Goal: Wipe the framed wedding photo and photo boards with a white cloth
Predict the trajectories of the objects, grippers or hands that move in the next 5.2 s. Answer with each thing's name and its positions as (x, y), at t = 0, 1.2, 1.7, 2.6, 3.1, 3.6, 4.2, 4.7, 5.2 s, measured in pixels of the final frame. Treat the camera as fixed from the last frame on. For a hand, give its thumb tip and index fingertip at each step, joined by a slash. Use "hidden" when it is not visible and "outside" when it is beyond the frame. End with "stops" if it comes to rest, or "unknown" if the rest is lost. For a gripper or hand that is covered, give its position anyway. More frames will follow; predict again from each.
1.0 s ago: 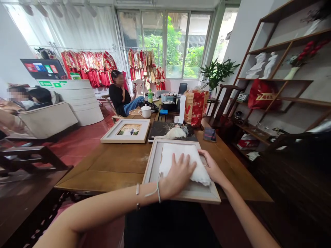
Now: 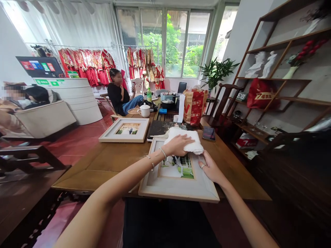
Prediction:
white cloth: (184, 141) (170, 149) (163, 146) (159, 144) (157, 167) (158, 166) (155, 157) (150, 181) (160, 148)
left hand: (187, 151)/(195, 142) (175, 163)/(182, 150) (165, 156)/(176, 145) (158, 156)/(170, 143) (152, 186)/(173, 165) (151, 187)/(171, 162) (154, 172)/(166, 158) (144, 208)/(165, 176) (158, 162)/(170, 149)

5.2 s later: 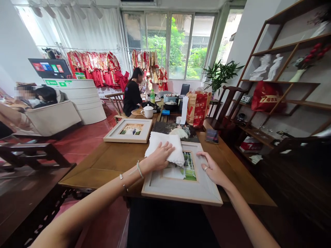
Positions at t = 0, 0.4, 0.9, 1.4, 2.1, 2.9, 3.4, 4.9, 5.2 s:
white cloth: (165, 148) (170, 189) (167, 143) (170, 167) (170, 149) (186, 191) (185, 144) (172, 146) (183, 181)
left hand: (163, 162)/(175, 150) (155, 221)/(184, 186) (161, 157)/(174, 142) (169, 185)/(184, 168) (169, 160)/(179, 148) (194, 215)/(197, 186) (183, 151)/(193, 145) (175, 161)/(185, 149) (188, 204)/(201, 186)

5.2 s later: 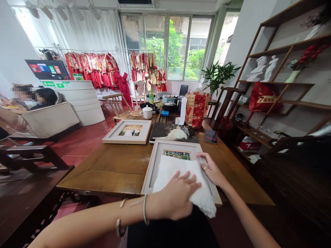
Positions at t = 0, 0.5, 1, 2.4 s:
white cloth: (184, 181) (166, 146) (162, 175) (106, 164)
left hand: (189, 203)/(201, 186) (169, 157)/(179, 147) (156, 199)/(178, 176) (104, 181)/(123, 162)
right hand: (201, 165)/(198, 157) (204, 164)/(200, 156) (203, 165)/(199, 156) (198, 159)/(201, 149)

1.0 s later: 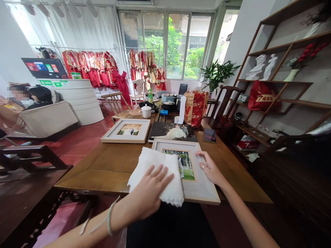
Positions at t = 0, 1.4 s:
white cloth: (157, 174) (100, 164)
left hand: (151, 199)/(174, 176) (98, 181)/(118, 162)
right hand: (200, 164)/(196, 155) (195, 158)/(198, 148)

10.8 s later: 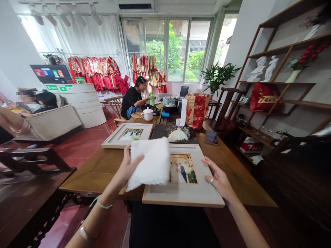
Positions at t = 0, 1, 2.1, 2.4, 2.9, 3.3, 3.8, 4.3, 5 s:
white cloth: (149, 162) (157, 162) (166, 161) (165, 155) (172, 178) (167, 150) (169, 182) (168, 150) (171, 174)
left hand: (142, 154)/(134, 143) (153, 178)/(166, 160) (165, 175)/(170, 156) (165, 167)/(170, 153) (168, 197)/(177, 172) (168, 161)/(171, 147) (165, 205)/(174, 176) (168, 161)/(172, 147) (169, 194)/(176, 167)
right hand: (205, 176)/(202, 162) (203, 172)/(195, 160) (204, 172)/(194, 160) (203, 171)/(193, 157) (202, 166)/(193, 156) stops

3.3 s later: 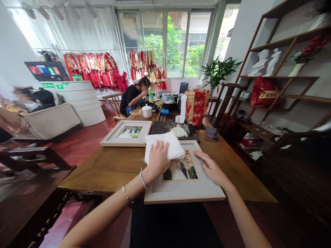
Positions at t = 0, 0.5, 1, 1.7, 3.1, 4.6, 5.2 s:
white cloth: (164, 147) (165, 183) (165, 147) (167, 173) (185, 145) (185, 172) (160, 144)
left hand: (165, 159)/(168, 144) (160, 208)/(171, 176) (164, 159)/(170, 144) (165, 196)/(173, 166) (183, 154)/(196, 145) (189, 190)/(196, 170) (158, 155)/(168, 142)
right hand: (201, 164)/(193, 153) (199, 165)/(192, 153) (200, 166)/(191, 156) (201, 167)/(192, 155) (202, 164)/(202, 148) (202, 163)/(200, 150) (206, 166)/(201, 152)

